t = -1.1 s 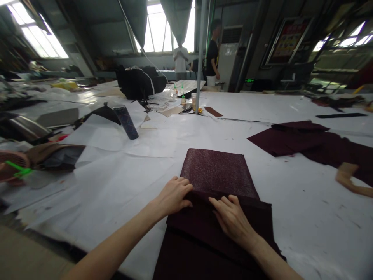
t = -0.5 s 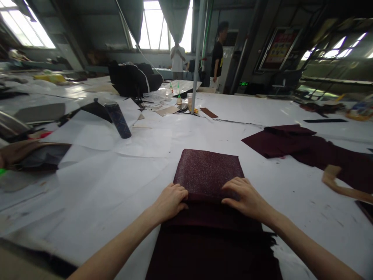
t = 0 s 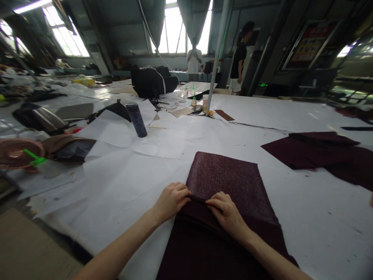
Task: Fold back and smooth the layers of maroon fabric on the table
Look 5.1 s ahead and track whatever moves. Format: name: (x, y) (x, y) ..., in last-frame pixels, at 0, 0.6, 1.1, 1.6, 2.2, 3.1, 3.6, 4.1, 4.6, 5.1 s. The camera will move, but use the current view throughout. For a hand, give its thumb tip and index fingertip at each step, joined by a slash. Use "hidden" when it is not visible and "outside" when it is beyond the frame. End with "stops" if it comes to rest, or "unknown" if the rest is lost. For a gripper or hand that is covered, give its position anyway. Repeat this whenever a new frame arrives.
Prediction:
stack of maroon fabric layers: (224, 216) (225, 215) (225, 216) (225, 222) (227, 224) (229, 226) (233, 227) stops
left hand: (190, 199)/(192, 197) (186, 204)/(192, 199) (185, 205)/(191, 200) (189, 204)/(195, 207) (192, 205)/(204, 205) (204, 208)/(220, 207) (219, 216)/(232, 211) (230, 220)/(245, 217) (242, 223)/(264, 223) (241, 225)/(262, 224)
right hand: (210, 205)/(206, 206) (213, 208)/(204, 204) (212, 209)/(203, 205) (212, 210)/(204, 205) (229, 214)/(219, 209) (246, 221)/(236, 215) (261, 226)/(250, 220) (275, 233)/(262, 224) (284, 240)/(273, 228) (286, 227)/(273, 222)

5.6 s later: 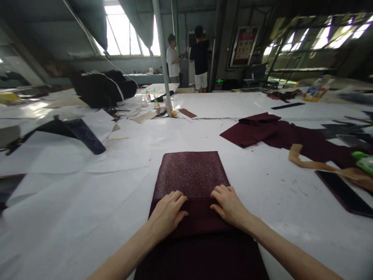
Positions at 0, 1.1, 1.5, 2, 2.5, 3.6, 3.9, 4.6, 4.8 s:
stack of maroon fabric layers: (196, 215) (191, 212) (191, 208) (191, 204) (190, 204) (192, 211) (194, 213) (198, 212) (198, 211)
left hand: (186, 212)/(189, 202) (181, 207)/(184, 197) (165, 212)/(158, 200) (153, 202)/(160, 200) (151, 208)/(159, 200) (159, 212)/(168, 203) (163, 212)/(173, 200) (182, 211)/(194, 199) (188, 210)/(199, 197)
right hand: (214, 203)/(214, 202) (190, 202)/(189, 206) (187, 202)/(181, 198) (182, 198)/(174, 199) (183, 201)/(172, 200) (186, 201)/(177, 199) (198, 201)/(189, 199) (216, 199)/(207, 197) (220, 200)/(210, 198)

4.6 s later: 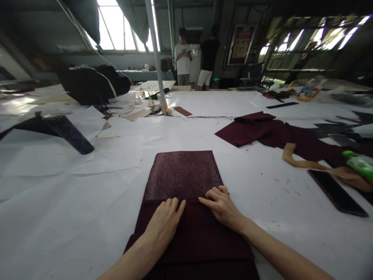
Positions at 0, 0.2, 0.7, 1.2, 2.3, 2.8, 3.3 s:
left hand: (172, 214)/(186, 201) (179, 213)/(191, 199) (186, 212)/(196, 200) (187, 211)/(196, 200) (202, 208)/(217, 199) (191, 208)/(199, 202) (189, 208)/(190, 206)
right hand: (209, 201)/(199, 200) (212, 203)/(203, 200) (219, 202)/(213, 199) (216, 200)/(210, 199) (236, 206)/(226, 198) (239, 202)/(228, 198) (208, 203)/(198, 203)

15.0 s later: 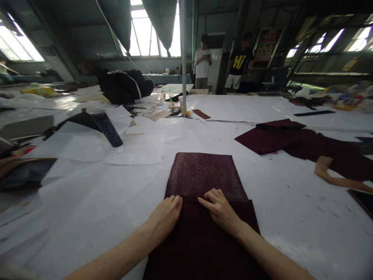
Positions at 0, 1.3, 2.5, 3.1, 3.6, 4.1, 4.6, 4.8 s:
stack of maroon fabric layers: (204, 217) (211, 217) (211, 217) (213, 217) (212, 216) stops
left hand: (174, 210)/(182, 201) (193, 211)/(204, 200) (199, 211)/(210, 201) (206, 212)/(218, 201) (215, 210)/(225, 201) (223, 212)/(236, 204) (224, 212)/(237, 204) (210, 211)/(222, 205)
right hand: (206, 204)/(197, 200) (228, 205)/(220, 202) (243, 203)/(239, 197) (235, 208)/(226, 203) (245, 210)/(235, 204) (247, 213)/(239, 206) (261, 210)/(249, 202) (260, 214)/(248, 209)

